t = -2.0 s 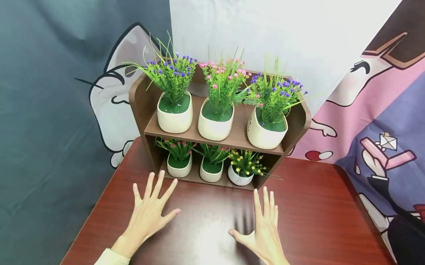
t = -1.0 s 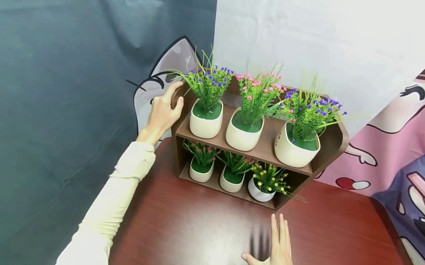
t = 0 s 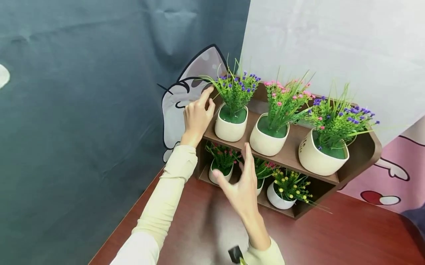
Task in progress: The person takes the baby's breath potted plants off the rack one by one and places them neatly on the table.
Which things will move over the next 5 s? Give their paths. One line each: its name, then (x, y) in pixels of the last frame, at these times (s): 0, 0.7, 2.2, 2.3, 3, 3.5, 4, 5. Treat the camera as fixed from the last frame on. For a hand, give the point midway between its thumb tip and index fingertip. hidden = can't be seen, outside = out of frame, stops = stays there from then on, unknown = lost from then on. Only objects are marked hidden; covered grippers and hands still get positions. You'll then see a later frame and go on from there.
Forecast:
purple flower plant in cream pot: (234, 112) (233, 111) (242, 172) (245, 177) (267, 204) (288, 216) (318, 235) (338, 222)
right hand: (231, 156) (232, 119) (243, 185) (245, 190) (265, 218) (286, 233) (316, 252) (334, 240)

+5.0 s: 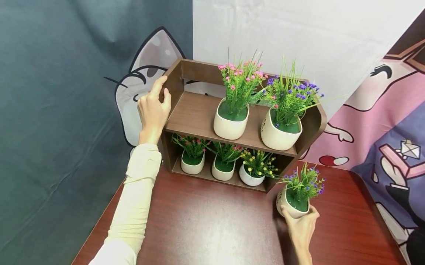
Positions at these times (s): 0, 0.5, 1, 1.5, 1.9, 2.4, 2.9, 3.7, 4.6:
purple flower plant in cream pot: (297, 194) (292, 183) (288, 180) stops
right hand: (298, 209) (292, 195) (287, 188) (286, 184) (288, 182) (295, 191) (271, 183) (234, 127) (232, 115)

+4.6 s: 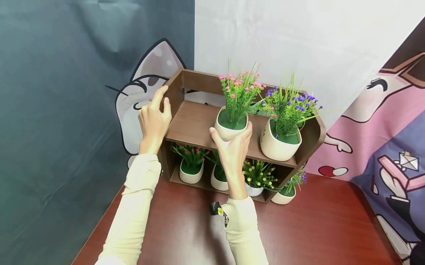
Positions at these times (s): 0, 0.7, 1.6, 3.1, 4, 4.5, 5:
pink flower plant in cream pot: (234, 113) (231, 119) (223, 138) (244, 205) (298, 225) (312, 223) (316, 209)
right hand: (232, 124) (229, 131) (223, 154) (243, 220) (295, 242) (311, 239) (316, 225)

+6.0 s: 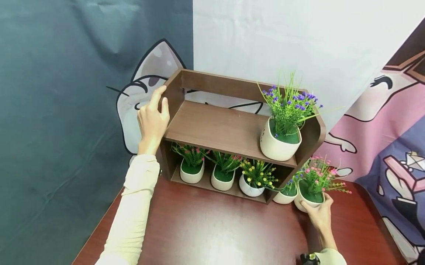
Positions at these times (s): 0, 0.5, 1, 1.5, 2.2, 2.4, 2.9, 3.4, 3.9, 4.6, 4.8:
right hand: (314, 199) (319, 201) (313, 197) (316, 197) (333, 206) (328, 201) (296, 174) (287, 150) (282, 135) (279, 142) (279, 147)

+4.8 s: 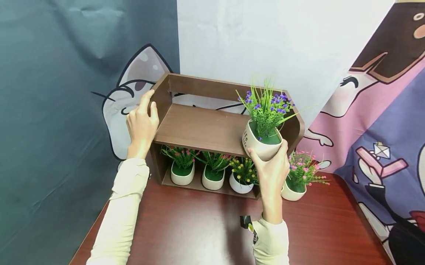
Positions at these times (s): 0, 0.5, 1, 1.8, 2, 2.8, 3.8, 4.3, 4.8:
purple flower plant in lettered cream pot: (264, 128) (264, 136) (269, 160) (261, 213) (269, 216) (313, 218) (343, 201) (343, 193) (332, 189)
right hand: (264, 143) (264, 153) (270, 177) (266, 229) (275, 233) (316, 237) (342, 217) (345, 209) (335, 203)

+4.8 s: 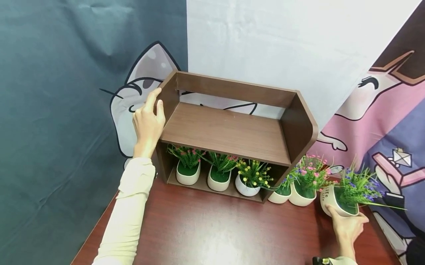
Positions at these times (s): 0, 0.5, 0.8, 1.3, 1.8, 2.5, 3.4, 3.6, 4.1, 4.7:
purple flower plant in lettered cream pot: (345, 197) (337, 193) (333, 194) stops
yellow flower plant in round white pot: (250, 179) (250, 179) (250, 179) (250, 179) (250, 179) (250, 179) (250, 178) (250, 178) (247, 188) (249, 207)
right hand: (348, 211) (340, 208) (335, 208) (333, 207) (338, 209) (310, 212) (250, 190) (250, 186) (247, 196) (248, 217)

